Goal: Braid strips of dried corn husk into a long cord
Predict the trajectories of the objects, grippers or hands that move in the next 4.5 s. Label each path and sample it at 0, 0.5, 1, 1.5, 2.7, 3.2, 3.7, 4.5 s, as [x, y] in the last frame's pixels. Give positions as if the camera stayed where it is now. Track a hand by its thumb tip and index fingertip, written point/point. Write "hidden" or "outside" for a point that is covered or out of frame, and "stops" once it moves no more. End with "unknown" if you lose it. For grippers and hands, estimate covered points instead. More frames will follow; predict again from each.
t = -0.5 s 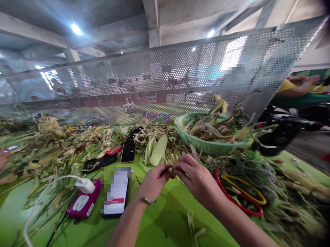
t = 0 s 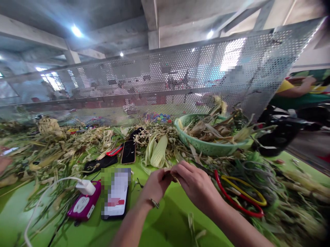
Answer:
partly braided corn husk strips: [172, 178] [170, 166] [170, 168] [169, 169] [176, 171] [177, 172] [184, 179] [170, 172]
left hand: [175, 173]/[180, 176] [169, 167]/[171, 165] [162, 170]/[171, 166] [170, 167]/[177, 172] [174, 170]/[181, 169] [174, 174]/[181, 175] [183, 182]/[191, 184] [169, 169]/[173, 169]
right hand: [177, 173]/[172, 175] [170, 170]/[175, 176] [175, 164]/[178, 174] [171, 169]/[178, 180] [181, 159]/[186, 169] [179, 163]/[176, 159] [180, 163]/[181, 166] [177, 168]/[179, 177]

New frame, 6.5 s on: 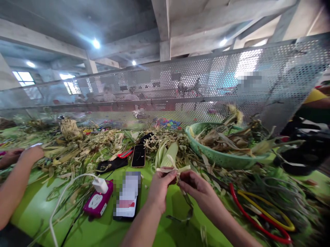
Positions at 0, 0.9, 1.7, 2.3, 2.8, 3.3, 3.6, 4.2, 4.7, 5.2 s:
partly braided corn husk strips: [178, 176] [179, 178] [178, 180] [176, 177] [183, 180] [186, 182] [181, 176] [181, 177] [183, 179] [191, 187]
left hand: [177, 171]/[175, 170] [180, 175]/[179, 172] [179, 175]/[176, 176] [176, 171]/[172, 172] [184, 176]/[183, 179] [186, 179]/[187, 181] [184, 176]/[184, 176] [185, 176]/[185, 175] [184, 176]/[184, 177] [194, 185]/[195, 186]
right hand: [179, 180]/[179, 181] [180, 182]/[179, 178] [183, 183]/[181, 186] [185, 177]/[184, 175] [189, 175]/[187, 177] [191, 172]/[192, 176] [189, 173]/[192, 180] [187, 183]/[187, 188] [189, 179]/[190, 185] [190, 176]/[193, 179]

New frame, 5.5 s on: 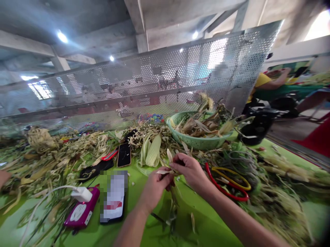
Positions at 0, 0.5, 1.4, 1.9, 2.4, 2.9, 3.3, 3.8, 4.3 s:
partly braided corn husk strips: [172, 174] [161, 166] [168, 169] [167, 168] [165, 168] [166, 168] [167, 170] [161, 165] [160, 169]
left hand: [175, 173]/[176, 175] [161, 163]/[164, 163] [169, 166]/[172, 168] [170, 168]/[173, 166] [167, 166]/[171, 166] [168, 168]/[173, 168] [168, 170]/[171, 170] [158, 163]/[158, 165] [158, 164]/[156, 166]
right hand: [170, 163]/[174, 166] [169, 170]/[162, 166] [171, 163]/[173, 167] [169, 164]/[173, 168] [168, 164]/[170, 162] [168, 163]/[172, 168] [168, 162]/[170, 165] [163, 168]/[163, 169] [161, 171]/[163, 177]

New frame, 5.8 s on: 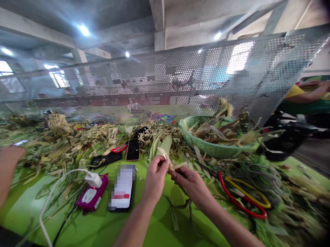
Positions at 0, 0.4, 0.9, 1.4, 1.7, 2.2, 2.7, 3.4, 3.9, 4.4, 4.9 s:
partly braided corn husk strips: [171, 168] [166, 169] [175, 175] [182, 174] [185, 174] [189, 170] [206, 159] [212, 158] [212, 159] [207, 164] [191, 173]
left hand: [169, 160]/[170, 164] [164, 159]/[165, 162] [176, 167]/[176, 170] [179, 168]/[180, 167] [189, 178]/[185, 178] [189, 180]/[189, 185] [189, 189]/[192, 189] [171, 234]/[169, 207] outside outside [194, 170]/[184, 161]
right hand: [171, 171]/[171, 176] [168, 173]/[169, 180] [180, 164]/[176, 161] [187, 158]/[188, 159] [189, 158]/[190, 161] [195, 154]/[195, 156] [215, 147]/[216, 149] [224, 147]/[225, 146] [222, 148]/[223, 149] [213, 150]/[214, 151] [193, 161]/[194, 161]

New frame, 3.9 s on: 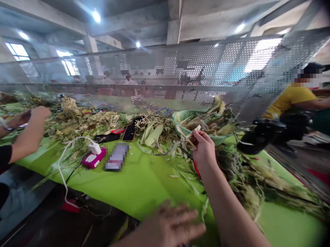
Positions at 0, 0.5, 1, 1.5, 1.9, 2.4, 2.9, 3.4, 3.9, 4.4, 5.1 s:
partly braided corn husk strips: [187, 139] [181, 141] [167, 145] [167, 142] [165, 144] [161, 143] [164, 145] [162, 144] stops
left hand: outside/[200, 217] [187, 198]/[199, 203] [168, 143]/[165, 139] [165, 144]/[166, 147] [166, 145]/[168, 149] [162, 140]/[164, 142] [163, 143]/[167, 144] [161, 141]/[162, 142] [161, 140]/[161, 141] [152, 134]/[154, 133] [158, 138]/[163, 139]
right hand: [194, 130]/[197, 132] [186, 131]/[188, 133] [168, 136]/[171, 138] [168, 137]/[170, 138] [168, 137]/[169, 139] [164, 142]/[166, 145] [167, 137]/[170, 140] [165, 142]/[165, 140] [168, 139]/[169, 135] [169, 137]/[171, 138] [168, 138]/[170, 138]

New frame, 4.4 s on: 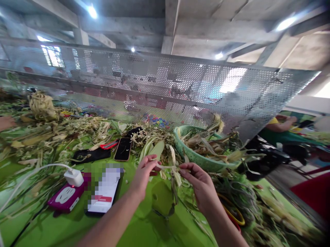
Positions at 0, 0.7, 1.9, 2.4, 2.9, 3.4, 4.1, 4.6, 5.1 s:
partly braided corn husk strips: [174, 171] [174, 173] [171, 179] [169, 177] [168, 175] [168, 173] [166, 177] [169, 176] [173, 182]
left hand: [157, 160]/[158, 157] [169, 170]/[171, 168] [173, 180]/[174, 182] [173, 174]/[175, 173] [171, 170]/[171, 171] [166, 169]/[169, 168] [169, 170]/[168, 173] [171, 171]/[170, 172] [180, 182]/[176, 181]
right hand: [181, 169]/[182, 167] [181, 170]/[181, 168] [173, 179]/[172, 181] [177, 174]/[175, 169] [173, 176]/[175, 182] [173, 174]/[175, 180] [169, 175]/[174, 183] [176, 172]/[175, 176] [181, 169]/[183, 178]

